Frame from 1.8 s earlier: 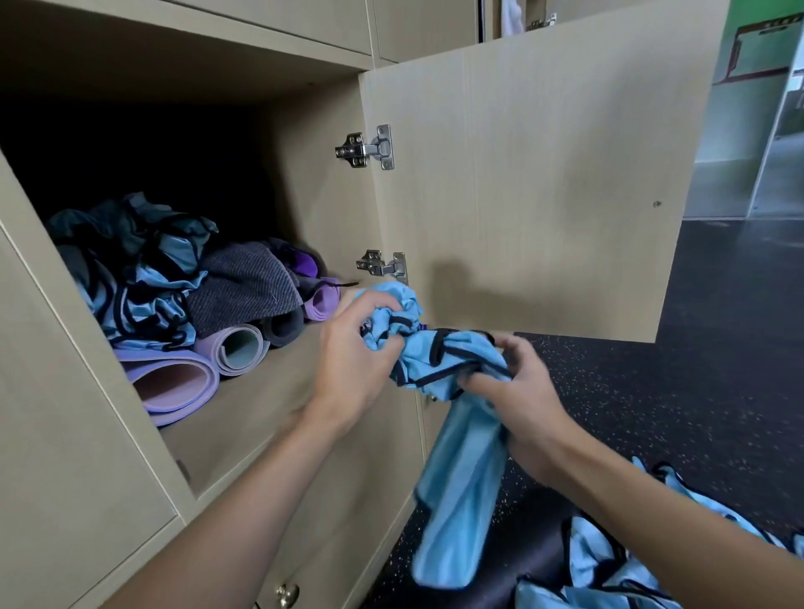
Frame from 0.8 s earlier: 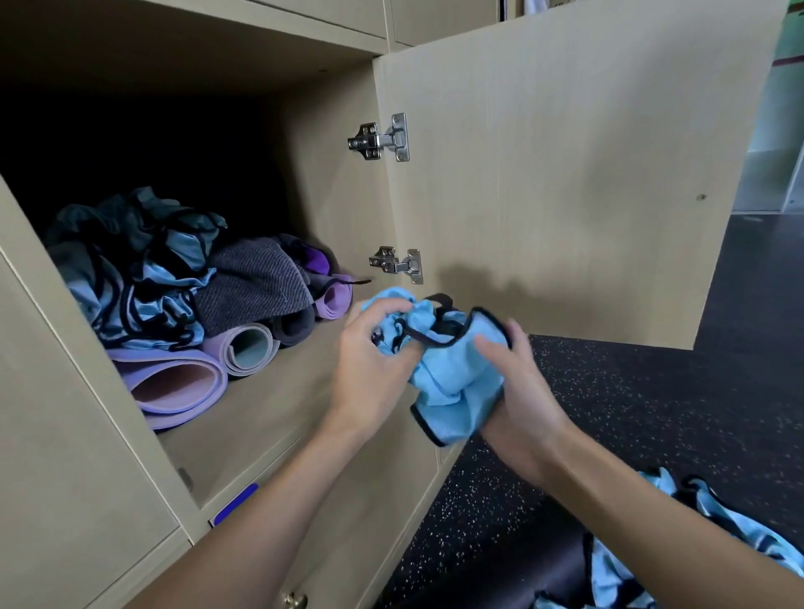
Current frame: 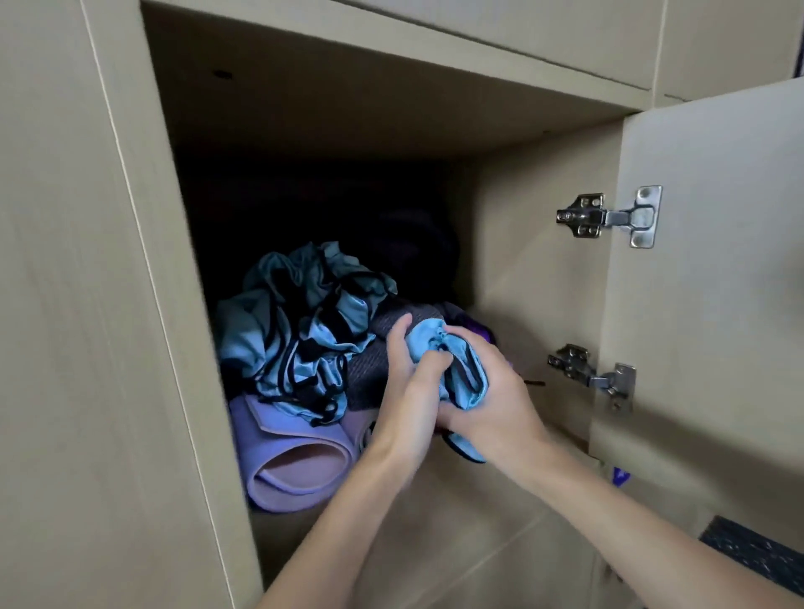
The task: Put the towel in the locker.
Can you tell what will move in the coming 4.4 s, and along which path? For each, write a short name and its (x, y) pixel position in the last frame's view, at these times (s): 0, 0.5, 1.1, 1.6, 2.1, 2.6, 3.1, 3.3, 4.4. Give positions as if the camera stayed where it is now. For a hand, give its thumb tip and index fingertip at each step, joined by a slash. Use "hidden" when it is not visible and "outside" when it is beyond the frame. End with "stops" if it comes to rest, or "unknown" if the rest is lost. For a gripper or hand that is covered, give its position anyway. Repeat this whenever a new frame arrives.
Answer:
light blue towel with black trim: (452, 367) (393, 230) (358, 275) (373, 278) stops
left hand: (442, 353)/(420, 310) (402, 333)/(357, 297) (389, 342)/(344, 311) (422, 357)/(386, 333) outside outside outside unknown
right hand: (427, 411)/(437, 331) (379, 266)/(408, 201) (357, 307)/(385, 243) (427, 334)/(445, 280) outside outside outside outside unknown

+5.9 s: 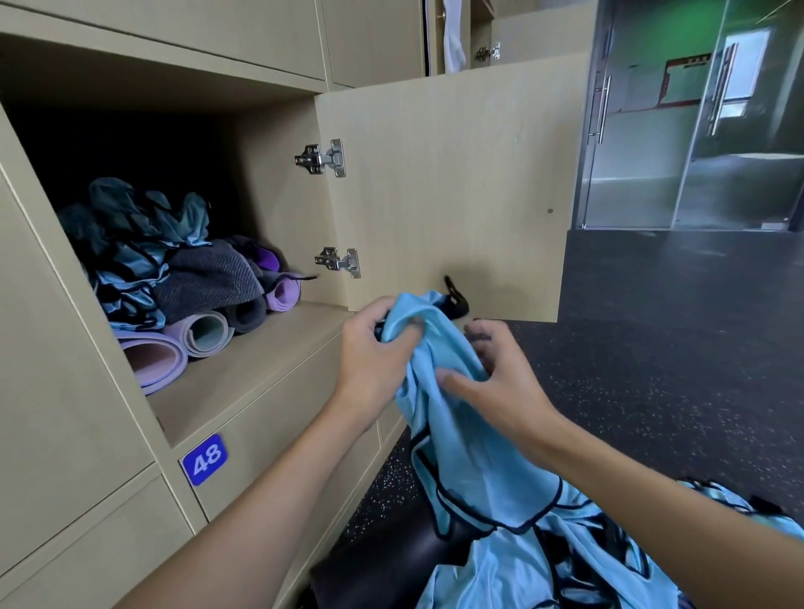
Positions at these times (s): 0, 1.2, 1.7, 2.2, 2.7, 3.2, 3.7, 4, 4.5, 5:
light blue towel with black trim: (462, 421) (403, 350) (326, 300) (248, 246) (131, 252) (120, 243) (82, 215) (91, 213) (127, 219) (127, 219)
left hand: (415, 321)/(422, 321) (389, 322)/(396, 297) (311, 294)/(293, 251) (214, 262)/(178, 243) (199, 278)/(147, 270) (198, 272)/(150, 263) (193, 292)/(135, 277) (195, 291)/(136, 278) (185, 286)/(125, 273) (302, 320)/(289, 306)
right hand: (435, 374)/(455, 332) (399, 311)/(424, 281) (308, 275)/(303, 262) (236, 191)/(238, 192) (101, 209)/(102, 180) (165, 258)/(124, 214) (38, 213)/(25, 200) (44, 234)/(17, 186) (119, 244)/(104, 201) (323, 311)/(319, 297)

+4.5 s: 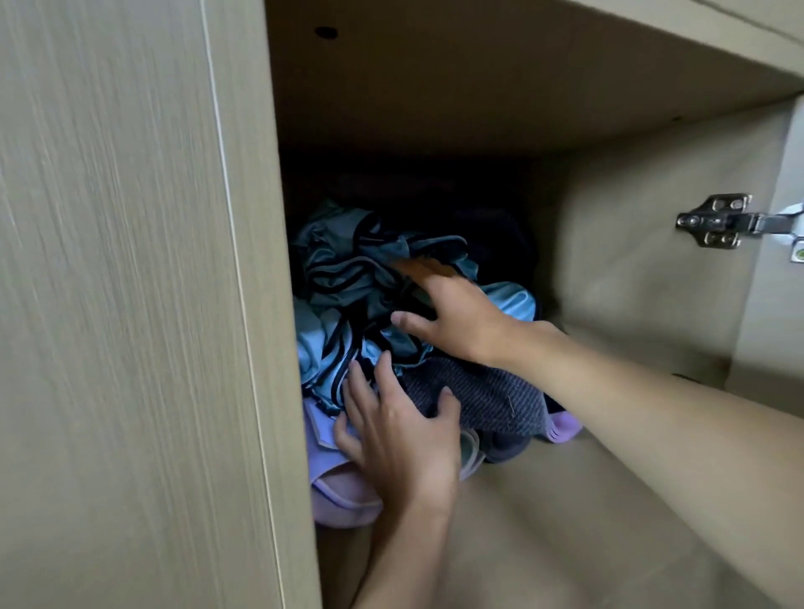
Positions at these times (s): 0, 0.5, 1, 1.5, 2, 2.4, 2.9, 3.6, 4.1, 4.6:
left hand: (445, 387)/(385, 349) (633, 546)/(610, 501) outside outside outside outside outside outside outside outside
right hand: (390, 312)/(393, 255) (682, 539)/(669, 493) outside outside unknown

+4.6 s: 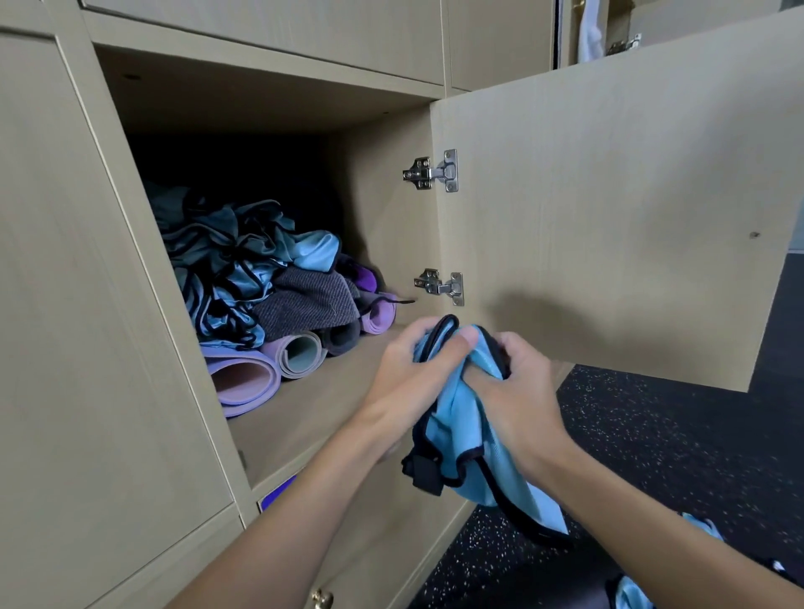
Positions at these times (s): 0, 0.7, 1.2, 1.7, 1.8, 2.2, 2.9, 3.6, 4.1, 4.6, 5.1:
light blue towel with black trim: (467, 427) (393, 303) (373, 253) (350, 237) (352, 238) (353, 241) (363, 260) stops
light blue towel with black trim: hidden hidden hidden hidden hidden hidden hidden outside outside outside (579, 587)
left hand: (472, 334)/(467, 334) (400, 282)/(370, 245) (391, 270)/(359, 235) (350, 270)/(316, 243) (349, 273)/(317, 246) (347, 276)/(319, 251) (435, 372)/(437, 370) outside outside/(638, 601) (709, 475)/(686, 441) (537, 351)/(540, 357)
right hand: (458, 357)/(465, 351) (410, 267)/(423, 262) (374, 248)/(370, 229) (325, 247)/(326, 234) (328, 248)/(328, 231) (338, 253)/(334, 230) (470, 377)/(462, 369) outside outside (682, 434)/(670, 437) (520, 479)/(515, 414)

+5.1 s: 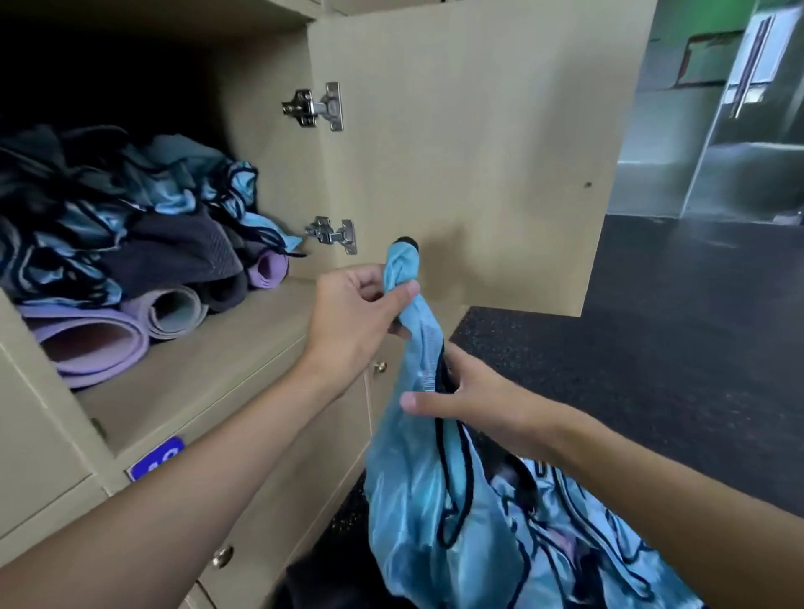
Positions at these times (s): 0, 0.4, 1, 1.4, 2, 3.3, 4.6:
light blue towel with black trim: (427, 465) (379, 468) (457, 454) (451, 439) (444, 413) (402, 375) (416, 320)
left hand: (415, 286)/(417, 291) (367, 292)/(378, 304) (415, 347)/(407, 343) (430, 322)/(417, 345) (456, 305)/(450, 266) (394, 288)/(374, 256) (418, 338)/(403, 245)
right hand: (398, 399)/(396, 345) (353, 398)/(343, 407) (420, 369)/(435, 325) (421, 357)/(430, 320) (434, 348)/(423, 340) (392, 406)/(412, 304) (378, 328)/(435, 259)

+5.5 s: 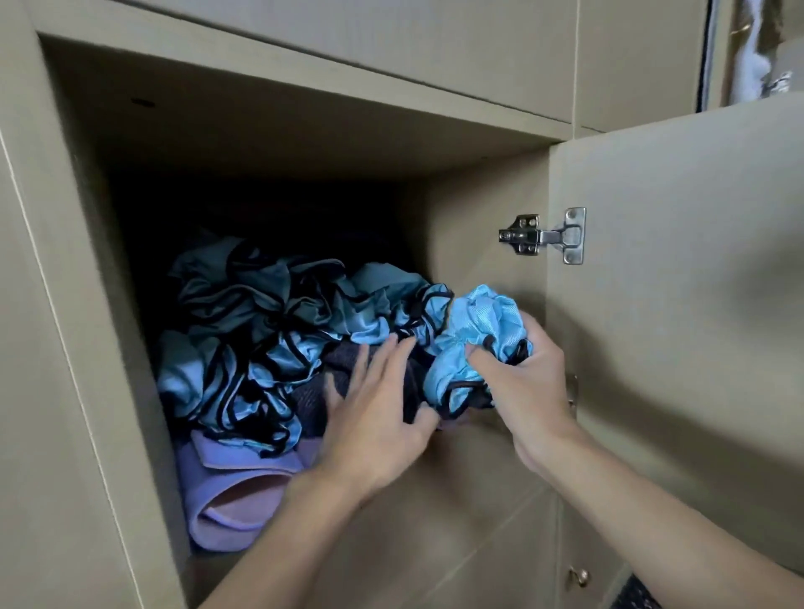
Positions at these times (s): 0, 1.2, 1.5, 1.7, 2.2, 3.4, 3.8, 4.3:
light blue towel with black trim: (477, 345) (386, 262) (387, 267) stops
left hand: (429, 401)/(411, 328) (392, 366)/(347, 316) (392, 366)/(348, 315) (393, 366)/(351, 316) (450, 408)/(414, 357) outside outside unknown
right hand: (464, 349)/(483, 306) (372, 267)/(390, 243) (378, 274)/(397, 247) (379, 278)/(399, 247) (452, 350)/(460, 321) outside outside outside

